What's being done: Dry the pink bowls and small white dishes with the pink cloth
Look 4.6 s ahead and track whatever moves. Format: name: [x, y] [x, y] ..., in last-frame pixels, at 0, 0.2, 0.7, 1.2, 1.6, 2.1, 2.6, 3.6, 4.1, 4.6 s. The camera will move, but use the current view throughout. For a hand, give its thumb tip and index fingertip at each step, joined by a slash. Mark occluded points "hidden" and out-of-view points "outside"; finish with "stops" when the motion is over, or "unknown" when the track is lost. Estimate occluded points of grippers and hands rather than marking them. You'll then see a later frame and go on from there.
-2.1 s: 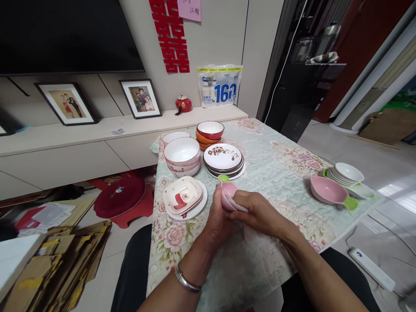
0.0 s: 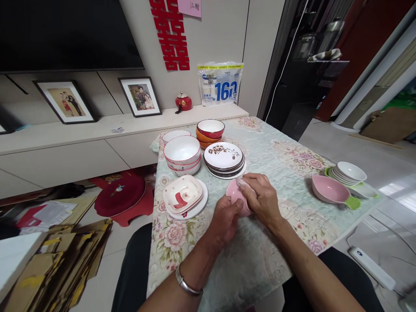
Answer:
small pink bowl with green leaf handle: [237, 196] [232, 189] [238, 198] [241, 205] [241, 202] [242, 202] [242, 206] [240, 200] [236, 200] [235, 200]
pale pink cloth: [244, 183] [233, 192] [242, 181] [237, 189] [239, 187] [266, 219] [240, 194] [244, 186] [240, 193] [240, 188]
left hand: [247, 199]/[247, 193] [249, 203]/[247, 198] [250, 204]/[245, 198] [248, 199]/[246, 196] [251, 203]/[250, 198] [255, 208]/[249, 193] [247, 198]/[247, 198] [259, 210]/[248, 190] [253, 206]/[247, 198] [244, 197]/[244, 190]
right hand: [244, 185]/[239, 182] [234, 193]/[230, 196] [241, 181]/[238, 183] [238, 188]/[235, 191] [239, 187]/[237, 191] [243, 181]/[241, 187] [237, 190]/[234, 193] [237, 185]/[235, 188] [236, 191]/[233, 194] [236, 186]/[232, 187]

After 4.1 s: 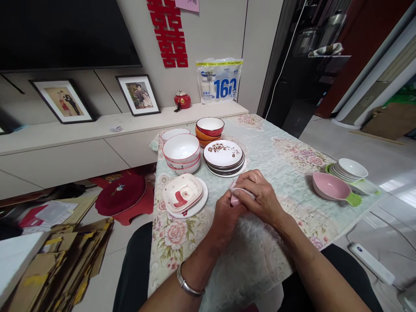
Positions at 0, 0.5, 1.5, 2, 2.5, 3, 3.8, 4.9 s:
small pink bowl with green leaf handle: [237, 198] [235, 198] [244, 201] [243, 204] [239, 201] [243, 201] [243, 198] [232, 200]
pale pink cloth: [240, 191] [240, 186] [251, 184] [261, 214] [233, 193] [245, 182] [247, 180] [230, 193]
left hand: [254, 204]/[248, 196] [244, 195]/[244, 188] [252, 202]/[250, 192] [244, 194]/[246, 191] [252, 204]/[249, 199] [248, 201]/[245, 189] [253, 205]/[248, 188] [226, 186]/[236, 184]
right hand: [236, 189]/[233, 192] [236, 184]/[232, 185] [242, 183]/[239, 185] [240, 181]/[237, 185] [233, 194]/[232, 198] [240, 181]/[238, 184] [245, 177]/[242, 182] [229, 210]/[228, 197]

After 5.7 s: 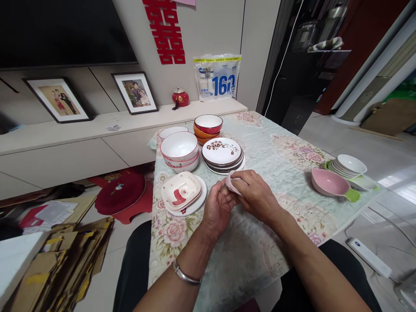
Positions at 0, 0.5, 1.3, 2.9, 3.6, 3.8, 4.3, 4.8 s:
small pink bowl with green leaf handle: [231, 191] [245, 194] [236, 195] [232, 195] [243, 205] [246, 205] [248, 209] [244, 207]
pale pink cloth: [231, 183] [260, 174] [257, 184] [235, 181] [253, 190] [256, 184] [254, 189] [257, 199]
left hand: [223, 181]/[233, 178] [240, 189]/[242, 181] [226, 182]/[231, 182] [219, 178]/[229, 179] [246, 203]/[244, 187] [246, 206]/[245, 187] [248, 210]/[250, 191] [242, 203]/[242, 188]
right hand: [238, 189]/[228, 184] [247, 178]/[245, 174] [256, 167]/[251, 175] [241, 184]/[238, 186] [249, 171]/[247, 171] [254, 167]/[247, 168] [251, 168]/[256, 182] [247, 174]/[253, 187]

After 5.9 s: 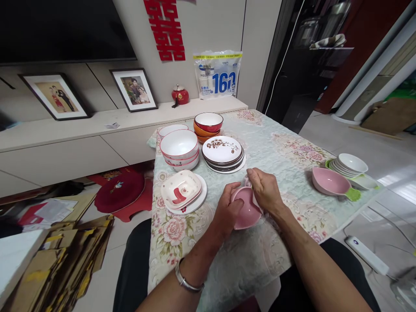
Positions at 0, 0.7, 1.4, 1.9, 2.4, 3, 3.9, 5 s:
small pink bowl with green leaf handle: [246, 208] [234, 199] [239, 198] [234, 200] [243, 192] [245, 209] [244, 201] [229, 196]
pale pink cloth: [254, 192] [246, 198] [251, 202] [247, 206] [253, 196] [242, 186] [254, 195] [247, 206]
left hand: [244, 202]/[242, 185] [231, 191]/[229, 182] [237, 186]/[235, 184] [230, 184]/[228, 182] [246, 192]/[240, 174] [239, 186]/[243, 188] [245, 192]/[246, 188] [227, 187]/[224, 182]
right hand: [248, 170]/[255, 185] [238, 175]/[235, 178] [238, 179]/[244, 188] [234, 184]/[238, 189] [242, 178]/[245, 183] [239, 187]/[242, 193] [241, 182]/[246, 188] [235, 181]/[239, 186]

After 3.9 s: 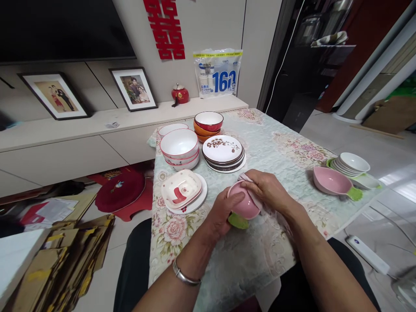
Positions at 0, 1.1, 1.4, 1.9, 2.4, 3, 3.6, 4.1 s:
small pink bowl with green leaf handle: [244, 201] [229, 195] [227, 194] [230, 191] [232, 197] [228, 189] [237, 187] [317, 171]
pale pink cloth: [255, 194] [247, 205] [249, 209] [257, 183] [229, 181] hidden hidden [272, 202]
left hand: [245, 191]/[247, 187] [227, 186]/[225, 182] [224, 185]/[221, 181] [232, 191]/[227, 181] [228, 180]/[234, 180] [222, 179]/[222, 174] [228, 179]/[234, 174] [257, 202]/[253, 187]
right hand: [241, 181]/[247, 187] [236, 180]/[239, 185] [235, 183]/[241, 193] [257, 166]/[253, 175] [233, 187]/[228, 188] [248, 194]/[249, 199] [248, 179]/[250, 186] [331, 169]/[326, 174]

